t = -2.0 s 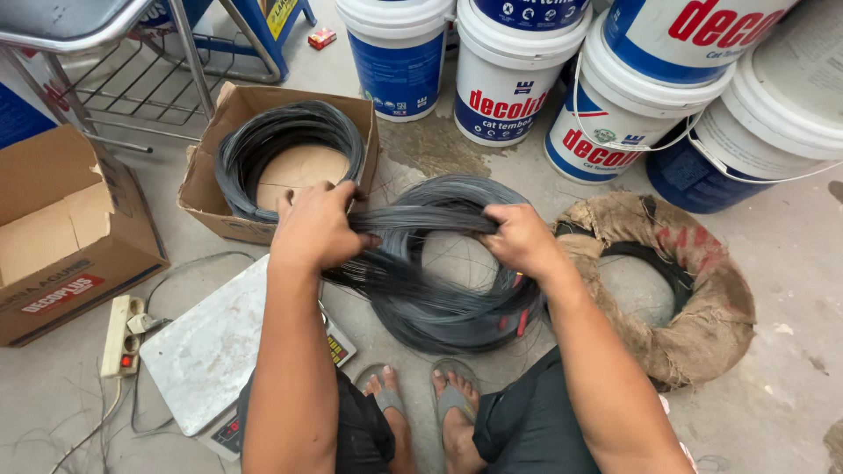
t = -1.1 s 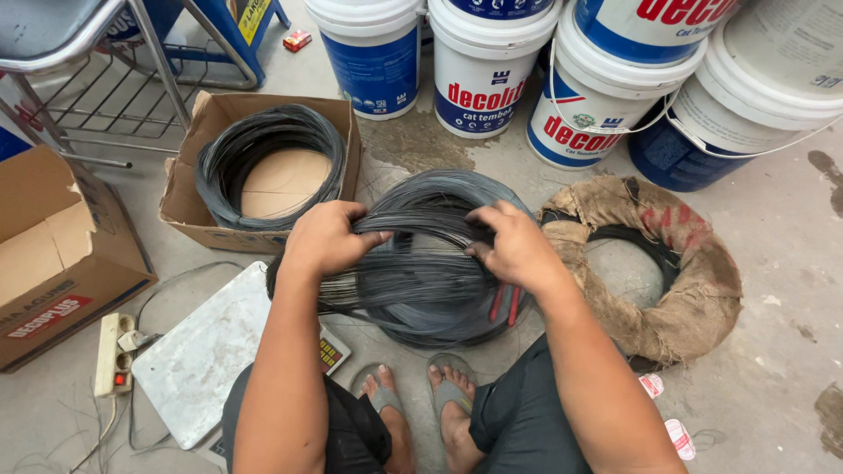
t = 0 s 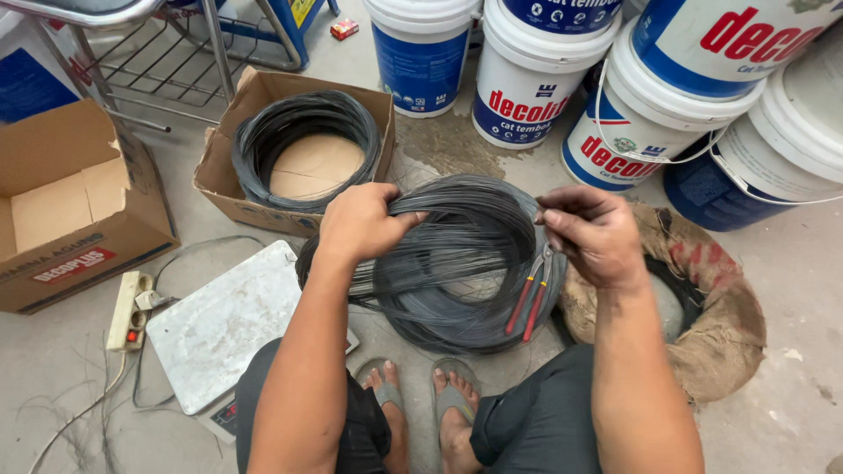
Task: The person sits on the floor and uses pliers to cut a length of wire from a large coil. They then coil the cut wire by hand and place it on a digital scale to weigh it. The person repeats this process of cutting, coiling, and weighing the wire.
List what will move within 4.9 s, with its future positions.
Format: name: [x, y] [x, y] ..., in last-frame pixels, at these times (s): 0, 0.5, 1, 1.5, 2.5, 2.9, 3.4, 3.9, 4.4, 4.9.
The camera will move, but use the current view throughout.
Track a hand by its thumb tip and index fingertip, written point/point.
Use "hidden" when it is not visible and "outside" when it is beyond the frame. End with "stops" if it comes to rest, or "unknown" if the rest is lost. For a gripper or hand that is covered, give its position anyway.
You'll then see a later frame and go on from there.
small coil of dark wire: [421, 244] [421, 239] [446, 232] [461, 214] [448, 203] [447, 203] [453, 208] [459, 213] [453, 210] [453, 209]
red-handled cutting pliers: [532, 290] [532, 290] [532, 290] [532, 290] [537, 265] [557, 258] [571, 188] [583, 164] [536, 165] [537, 176]
left hand: [418, 219]/[397, 219] [414, 211]/[395, 217] [442, 203]/[417, 206] [449, 181]/[423, 194] [426, 169]/[408, 187] [426, 169]/[407, 184] [425, 149]/[417, 187] [432, 154]/[419, 184] stops
right hand: [544, 213]/[543, 196] [523, 245]/[528, 207] [512, 242]/[561, 161] [540, 262]/[553, 260] [514, 295]/[550, 291] [554, 279]/[554, 272] [571, 232]/[559, 211] [596, 206]/[584, 189] [565, 200]/[551, 186] [566, 205]/[556, 204]

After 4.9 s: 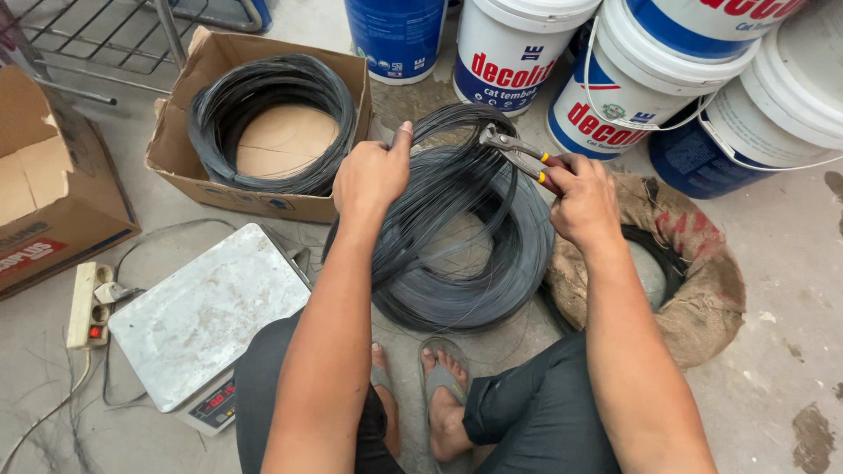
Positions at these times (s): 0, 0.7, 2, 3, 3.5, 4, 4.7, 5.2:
small coil of dark wire: [432, 191] [428, 194] [430, 183] [460, 198] [437, 202] [401, 203] [404, 206] [413, 219]
red-handled cutting pliers: [529, 159] [528, 181] [478, 242] [503, 287] stops
left hand: [407, 126]/[393, 158] [418, 126]/[400, 151] [425, 141]/[403, 159] [466, 163]/[451, 189] [447, 205]/[418, 233] [364, 186]/[342, 190] [365, 206]/[331, 147] [391, 203]/[377, 186]
right hand: [553, 181]/[541, 180] [549, 206]/[549, 206] [495, 280]/[488, 269] [510, 212]/[548, 199] [507, 151]/[510, 94] [460, 157]/[479, 162] [486, 159]/[493, 162] [483, 222]/[513, 126]

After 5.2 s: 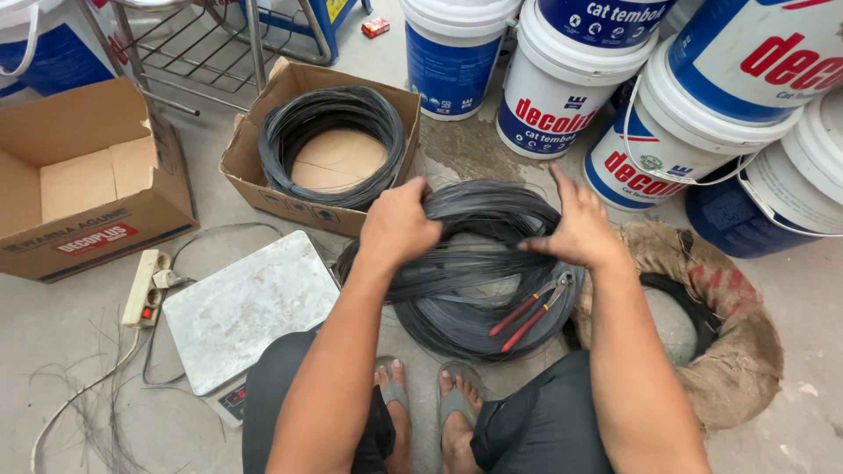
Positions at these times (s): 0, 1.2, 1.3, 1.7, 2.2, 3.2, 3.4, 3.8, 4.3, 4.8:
small coil of dark wire: [454, 240] [453, 246] [453, 247] [449, 248] [453, 247] [452, 248] [448, 248] [448, 248] [459, 248] [459, 262]
left hand: [437, 222]/[426, 207] [441, 211]/[439, 217] [452, 224]/[447, 218] [441, 216]/[435, 195] [460, 250]/[450, 183] [441, 227]/[441, 227] [429, 205]/[429, 207] [393, 173]/[397, 176] [446, 189]/[448, 192] [511, 193]/[520, 187]
right hand: [519, 249]/[554, 165] [507, 237]/[498, 187] [506, 236]/[499, 182] [502, 238]/[497, 213] [509, 236]/[515, 210] [506, 237]/[502, 192] [505, 239]/[498, 198] [511, 234]/[519, 170] [503, 238]/[504, 224] [494, 220]/[515, 220]

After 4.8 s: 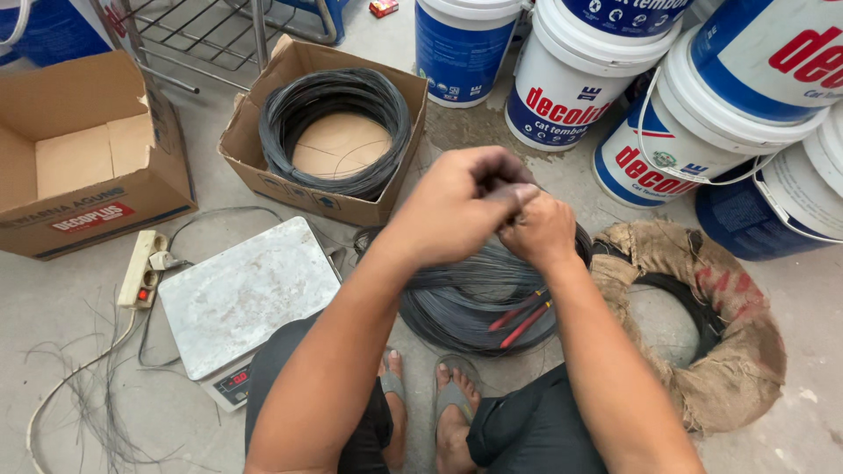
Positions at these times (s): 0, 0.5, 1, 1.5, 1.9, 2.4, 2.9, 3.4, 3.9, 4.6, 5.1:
small coil of dark wire: [464, 257] [470, 252] [475, 254] [482, 251] [471, 249] [480, 257] [482, 255] [483, 252] [496, 254] stops
left hand: [523, 188]/[533, 181] [509, 207]/[507, 197] [490, 232]/[460, 228] [497, 226]/[475, 223] [498, 235]/[494, 213] [491, 217]/[476, 212] [499, 215]/[486, 220] [500, 233]/[494, 196] [504, 233]/[501, 212] [512, 244]/[499, 211] [510, 231]/[496, 218]
right hand: [501, 213]/[523, 215] [510, 205]/[510, 183] [502, 227]/[501, 207] [524, 214]/[514, 191] [506, 202]/[505, 200] [520, 246]/[518, 243] [522, 236]/[516, 235] [500, 195]/[504, 189] [490, 267]/[509, 238] [511, 208]/[514, 206] [511, 265]/[514, 250]

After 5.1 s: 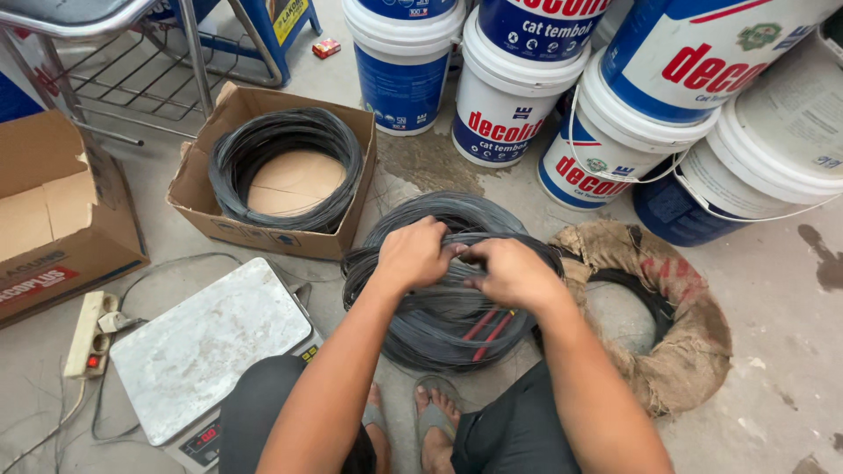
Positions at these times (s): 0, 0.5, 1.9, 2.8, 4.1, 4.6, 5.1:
small coil of dark wire: [450, 274] [451, 274] [459, 265] [411, 243] [422, 260] [427, 233] [429, 254]
left hand: [459, 248]/[446, 238] [455, 255]/[443, 247] [443, 248]/[436, 228] [378, 214]/[370, 200] [439, 243]/[430, 225] [380, 227]/[371, 204] [419, 241]/[408, 225]
right hand: [464, 280]/[466, 266] [463, 237]/[462, 241] [483, 240]/[499, 239] [478, 207]/[496, 208] [467, 233]/[457, 180] [507, 202]/[515, 215] [476, 263]/[482, 188]

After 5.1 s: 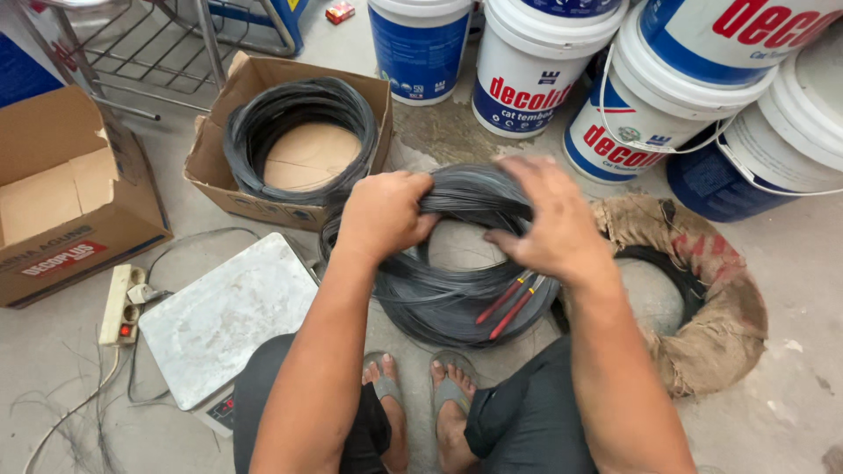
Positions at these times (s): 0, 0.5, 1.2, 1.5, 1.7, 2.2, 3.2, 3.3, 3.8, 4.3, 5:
small coil of dark wire: [441, 230] [461, 226] [451, 236] [455, 223] [437, 236] [416, 245] [425, 234] [412, 233] [406, 232] [404, 214] [359, 222]
left hand: [431, 216]/[420, 199] [414, 195]/[419, 155] [445, 197]/[456, 169] [375, 118]/[336, 110] [441, 126]/[363, 158] [456, 164]/[444, 184] [424, 232]/[404, 227] [424, 225]/[403, 217] [436, 205]/[428, 191] [383, 198]/[370, 189] [371, 193]/[370, 178]
right hand: [491, 240]/[499, 159] [519, 208]/[534, 210] [459, 245]/[467, 239] [467, 264]/[471, 248] [431, 286]/[431, 264] [437, 321]/[433, 303] [471, 169]/[491, 178] [472, 171]/[495, 186] [458, 201]/[467, 163] [462, 190]/[470, 189] [449, 249]/[449, 216]

